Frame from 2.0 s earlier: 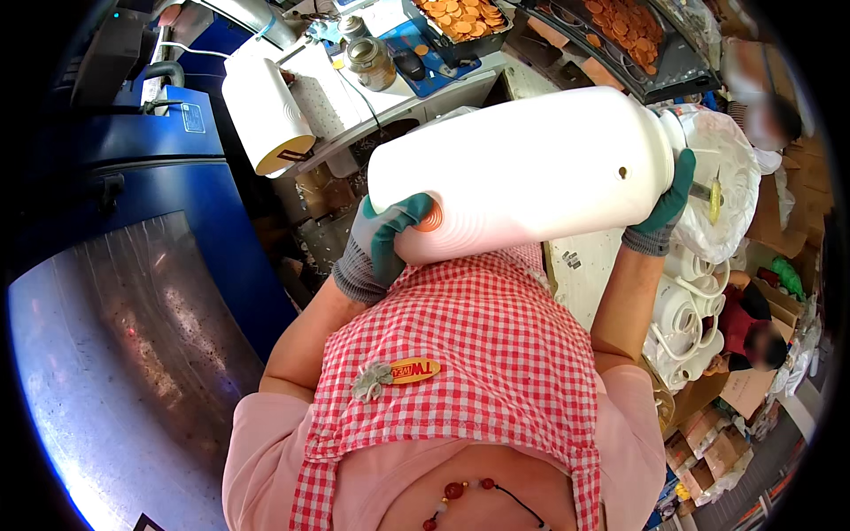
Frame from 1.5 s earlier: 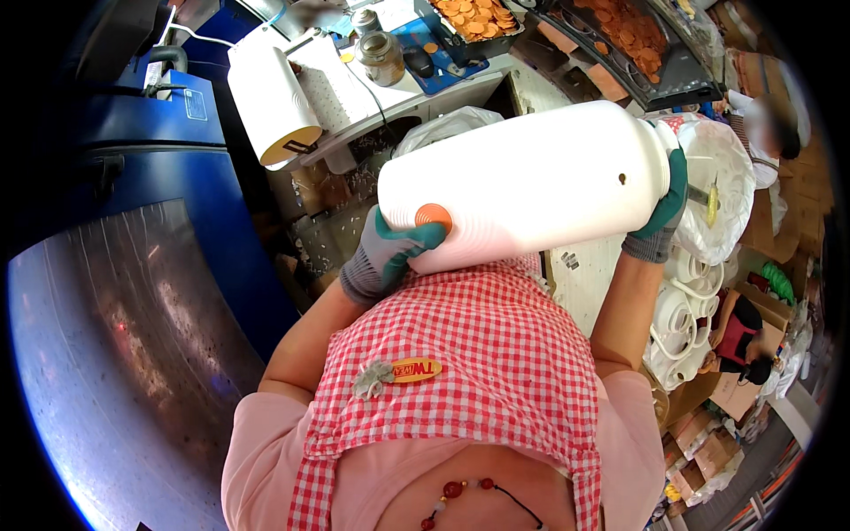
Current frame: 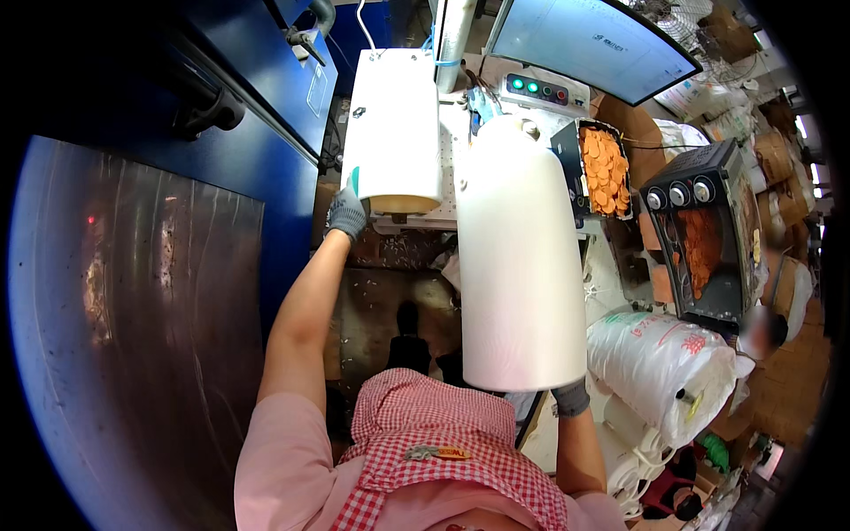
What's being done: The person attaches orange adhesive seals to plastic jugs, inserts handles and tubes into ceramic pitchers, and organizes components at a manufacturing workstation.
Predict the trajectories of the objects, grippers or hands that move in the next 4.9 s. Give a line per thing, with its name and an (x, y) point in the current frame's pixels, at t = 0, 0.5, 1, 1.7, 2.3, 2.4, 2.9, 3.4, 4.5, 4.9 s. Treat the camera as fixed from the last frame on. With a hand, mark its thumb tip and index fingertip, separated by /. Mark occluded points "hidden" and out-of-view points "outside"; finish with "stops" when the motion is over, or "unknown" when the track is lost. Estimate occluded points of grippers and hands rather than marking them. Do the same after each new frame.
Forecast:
white plastic jug with orange seal: (521, 259) (419, 131) (404, 149) stops
white plastic jug: (402, 137) (359, 302) (365, 319) (378, 321) (546, 369) (572, 375) (649, 314) (647, 310) (650, 309) (648, 367)
dark metal bar: (683, 394) (683, 394) (683, 394) (683, 394) (683, 394) (683, 394) (682, 390) (739, 388) (696, 407) (685, 392)
left hand: (358, 193)/(346, 175) (359, 366)/(339, 348) (361, 375)/(342, 362) (367, 373)/(351, 362) (522, 290)/(528, 276) (547, 307)/(550, 280) (637, 316)/(652, 283) (636, 317)/(650, 287) (614, 307)/(627, 270) (613, 337)/(626, 290)
right hand: (539, 344)/(551, 316) (449, 198)/(463, 169) (442, 207)/(449, 175) (437, 218)/(459, 188) (530, 385)/(557, 325) (550, 383)/(580, 337) (680, 392)/(683, 383) (760, 424)/(760, 403) (675, 406)/(690, 400) (695, 388)/(698, 383)

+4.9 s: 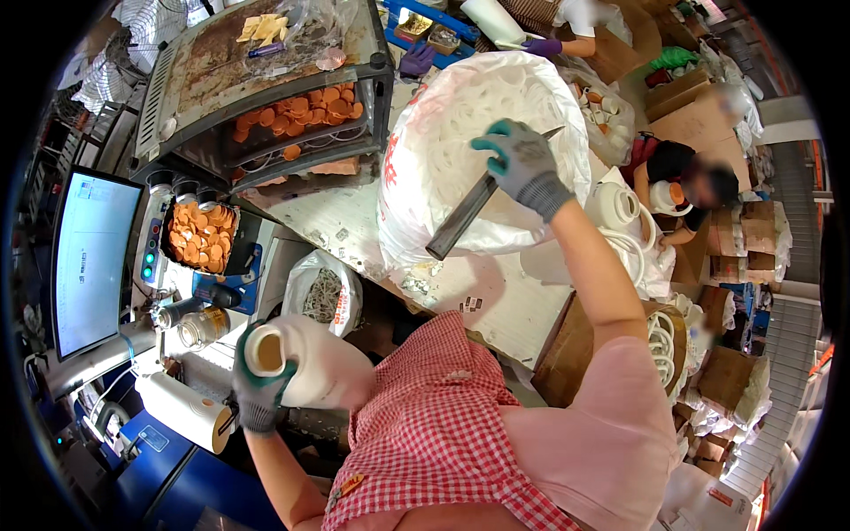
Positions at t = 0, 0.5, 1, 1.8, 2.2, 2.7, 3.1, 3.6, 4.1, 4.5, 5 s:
white plastic jug: (312, 365) (338, 375) (348, 440) (477, 461) (539, 454) (589, 475) (614, 484) (550, 505) (485, 530) (463, 517) (459, 521)
white curved plastic handle: hidden hidden hidden hidden hidden (599, 389) (701, 388) (578, 443) (445, 486) (458, 456) (441, 456)
left hand: (297, 357)/(257, 323) (331, 341)/(281, 303) (336, 411)/(323, 401) (465, 436)/(475, 421) (556, 421)/(562, 410) (601, 376)/(597, 382) (667, 411)/(663, 410) (526, 468)/(536, 464) (434, 506)/(443, 494) (381, 479)/(414, 496) outside
right hand: (488, 157)/(483, 147) (438, 184)/(440, 173) (335, 421)/(330, 398) (473, 455)/(476, 438) (546, 451)/(552, 435) (577, 488)/(593, 484) (616, 493)/(640, 477) (571, 514)/(600, 490) outside/(536, 528) (508, 527)/(517, 513) (475, 481)/(466, 446)

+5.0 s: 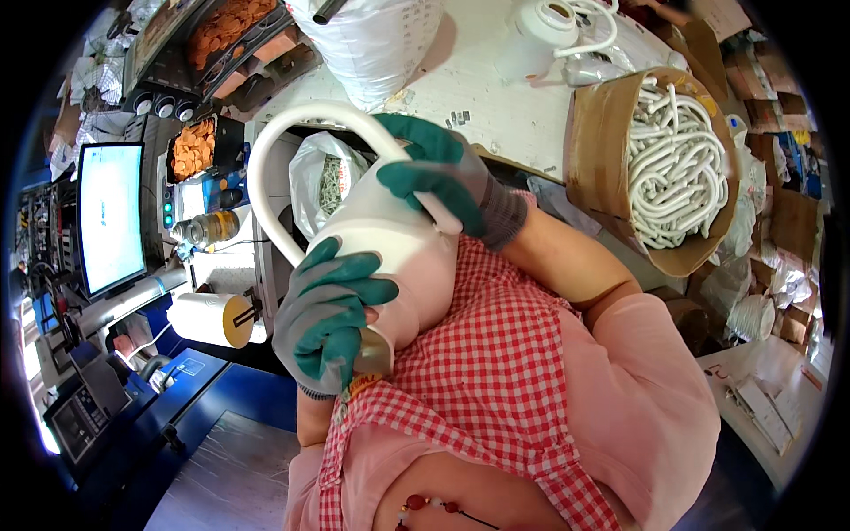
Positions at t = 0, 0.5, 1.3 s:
white plastic jug: (392, 259) (454, 202) (515, 46)
white curved plastic handle: (305, 110) (403, 43) outside
left hand: (364, 312)/(359, 317) (398, 245)/(405, 254) (309, 256)/(313, 248)
right hand: (392, 168)/(372, 128) (469, 153)/(463, 103) (560, 42)/(573, 43)

